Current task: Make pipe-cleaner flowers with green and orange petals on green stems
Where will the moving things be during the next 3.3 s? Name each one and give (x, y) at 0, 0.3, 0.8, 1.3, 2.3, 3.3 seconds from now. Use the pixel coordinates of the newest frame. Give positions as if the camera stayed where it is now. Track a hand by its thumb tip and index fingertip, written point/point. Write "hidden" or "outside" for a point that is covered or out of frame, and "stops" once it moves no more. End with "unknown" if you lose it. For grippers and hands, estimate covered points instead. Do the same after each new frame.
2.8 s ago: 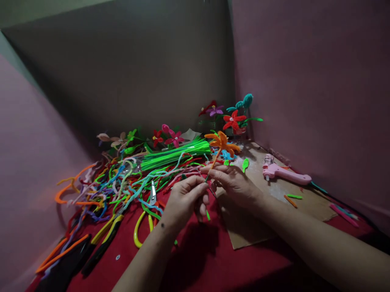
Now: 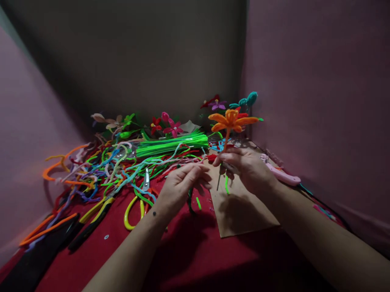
orange pipe-cleaner flower with stem: (229, 131) (241, 133) (228, 142) (226, 148) (211, 154) (221, 150)
dark green pipe-cleaner leaves: (190, 203) (190, 203) (191, 189) (187, 190) (203, 172) (210, 165)
left hand: (202, 169)/(209, 174) (189, 166)/(192, 166) (184, 174)/(185, 178) (182, 183)/(179, 177) (207, 175)/(204, 175) (218, 180)/(218, 185)
right hand: (221, 158)/(218, 164) (236, 157)/(233, 164) (224, 164)/(222, 171) (223, 173)/(221, 180) (209, 184)/(207, 187) (216, 177)/(214, 180)

